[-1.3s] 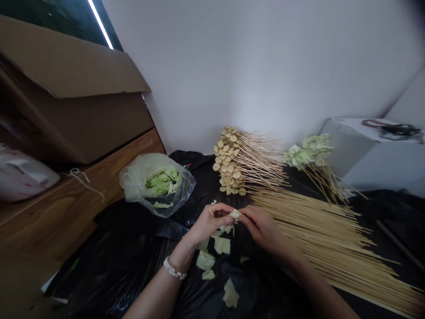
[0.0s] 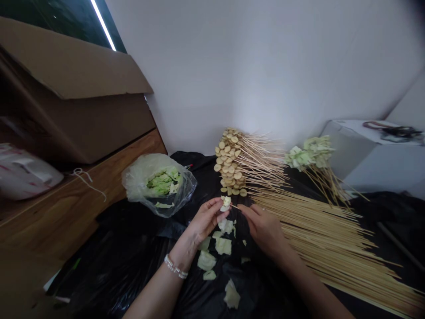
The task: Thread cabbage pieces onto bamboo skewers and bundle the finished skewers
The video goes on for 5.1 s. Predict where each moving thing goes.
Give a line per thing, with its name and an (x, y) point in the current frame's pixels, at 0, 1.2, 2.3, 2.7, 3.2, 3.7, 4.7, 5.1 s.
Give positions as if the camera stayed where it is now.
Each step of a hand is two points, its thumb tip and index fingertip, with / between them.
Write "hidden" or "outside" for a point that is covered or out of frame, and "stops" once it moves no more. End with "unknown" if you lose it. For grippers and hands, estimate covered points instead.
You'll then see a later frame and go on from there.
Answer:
bamboo skewer: (235, 207) (237, 211) (240, 209) (245, 206) (234, 209) (234, 210) (238, 205) (236, 207)
pale cabbage piece: (226, 204) (231, 207) (232, 206) (238, 201) (225, 201) (225, 201) (233, 201) (231, 203)
small torn cabbage piece: hidden hidden hidden (217, 207) (212, 204) (213, 203) (215, 201) (215, 196)
left hand: (224, 202)/(225, 200) (233, 208)/(232, 206) (229, 210)/(229, 204) (219, 199)/(222, 200) (224, 203)/(224, 196) (224, 202)/(223, 198) (216, 202)/(219, 192) (214, 195)/(213, 193)
right hand: (246, 214)/(237, 208) (245, 219)/(238, 219) (245, 214)/(236, 200) (251, 211)/(243, 197) (241, 216)/(236, 209) (243, 217)/(238, 222) (247, 211)/(241, 210) (245, 213)/(240, 212)

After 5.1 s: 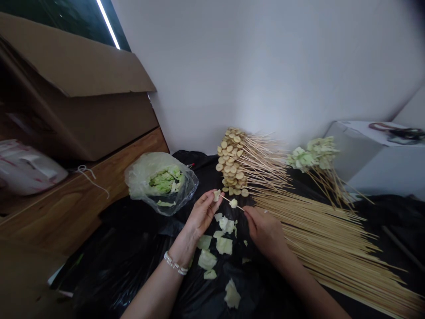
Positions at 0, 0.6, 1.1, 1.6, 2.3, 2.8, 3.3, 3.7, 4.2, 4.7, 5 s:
small torn cabbage piece: (216, 196) (220, 196) (225, 200) (230, 197) (230, 197) (228, 199) (226, 202) stops
left hand: (216, 194)/(215, 192) (217, 195)/(218, 192) (220, 199)/(220, 192) (224, 201)/(222, 197) (229, 217)/(229, 209) (216, 198)/(217, 191) (217, 197)/(220, 193) (219, 197)/(222, 195) (221, 199)/(225, 196) stops
right hand: (247, 213)/(242, 212) (248, 214)/(242, 212) (247, 216)/(240, 215) (250, 211)/(245, 210) (251, 211)/(246, 209) (248, 212)/(243, 211) (246, 215)/(241, 215) (246, 216)/(241, 216) (247, 217)/(242, 220) (247, 217)/(244, 223) (246, 217)/(243, 225)

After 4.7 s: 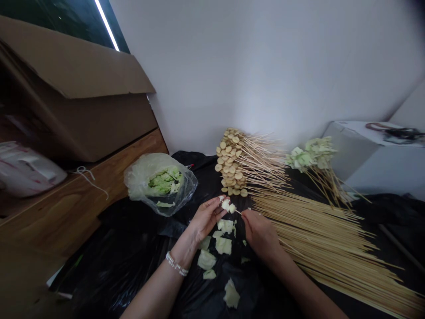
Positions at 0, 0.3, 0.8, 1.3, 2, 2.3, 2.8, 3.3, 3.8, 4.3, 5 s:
bamboo skewer: (238, 212) (238, 213) (238, 213) (237, 214) (236, 211) (240, 208) (324, 165) hidden hidden hidden hidden
pale cabbage piece: (232, 208) (232, 207) (232, 208) (232, 209) (230, 205) (221, 198) (308, 147) hidden hidden hidden hidden
small torn cabbage piece: (226, 205) (225, 205) (226, 205) (226, 206) (225, 203) (217, 196) (305, 142) hidden hidden hidden hidden
left hand: (221, 200)/(225, 197) (221, 199)/(226, 197) (222, 199)/(227, 197) (223, 200)/(229, 198) (220, 198)/(225, 195) (212, 194)/(216, 190) (216, 196)/(221, 193) (215, 197)/(219, 193) (215, 197)/(219, 193) (223, 200)/(224, 202) (226, 203)/(226, 209)
right hand: (246, 217)/(243, 223) (245, 217)/(242, 225) (243, 217)/(241, 225) (243, 217)/(242, 227) (243, 215)/(240, 221) (260, 219)/(255, 223) (335, 177)/(329, 171) (323, 175)/(316, 166) (318, 177)/(316, 177) (281, 207)/(278, 212) (270, 210)/(266, 212)

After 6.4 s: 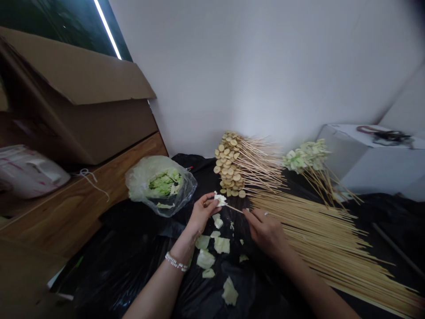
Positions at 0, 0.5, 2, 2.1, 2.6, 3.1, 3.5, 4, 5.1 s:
ragged cabbage piece: (220, 200) (222, 202) (232, 208) (231, 208) (236, 204) (234, 206) (233, 207) stops
small pale cabbage piece: (218, 222) (218, 222) (218, 222) (218, 222) (218, 222) (218, 222) (218, 220) (216, 202) (222, 201)
left hand: (220, 201)/(217, 197) (219, 200)/(220, 199) (230, 211)/(231, 206) (231, 211)/(231, 206) (218, 199)/(220, 202) (220, 223)/(217, 215) (220, 226)/(220, 216) (220, 203)/(218, 200) (221, 202)/(220, 199)
right hand: (250, 219)/(243, 211) (252, 220)/(244, 211) (248, 223)/(242, 222) (248, 223)/(242, 223) (252, 217)/(245, 214) stops

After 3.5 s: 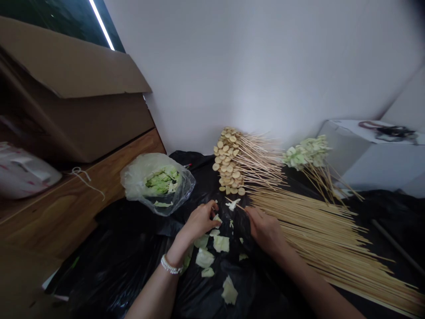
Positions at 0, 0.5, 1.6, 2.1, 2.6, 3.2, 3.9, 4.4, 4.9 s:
small pale cabbage piece: (217, 219) (215, 200) (222, 200) (226, 202) (227, 204) (230, 202) (225, 207) stops
left hand: (219, 224)/(219, 214) (219, 201)/(217, 198) (220, 201)/(219, 197) (224, 205)/(222, 201) (226, 208)/(221, 203) (222, 204)/(222, 195) (220, 201)/(221, 191) (223, 202)/(221, 199) (222, 201)/(221, 199)
right hand: (251, 216)/(244, 212) (247, 216)/(242, 213) (250, 218)/(243, 211) (250, 219)/(244, 220) (248, 219)/(244, 222) (251, 216)/(246, 216) (248, 219)/(244, 222) (249, 218)/(244, 219) (249, 219)/(243, 219)

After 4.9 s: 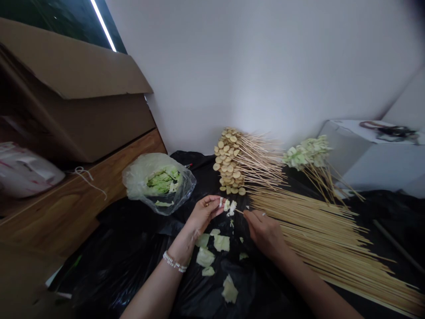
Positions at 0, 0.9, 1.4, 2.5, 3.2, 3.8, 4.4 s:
left hand: (222, 201)/(221, 199) (225, 204)/(224, 202) (227, 205)/(226, 203) (228, 206)/(227, 205) (223, 201)/(225, 201) (211, 211)/(211, 205) (222, 207)/(217, 199)
right hand: (249, 218)/(244, 218) (249, 219)/(246, 222) (249, 219)/(246, 226) (248, 222)/(245, 228) (249, 218)/(246, 222) (249, 216)/(246, 218) (247, 218)/(241, 214)

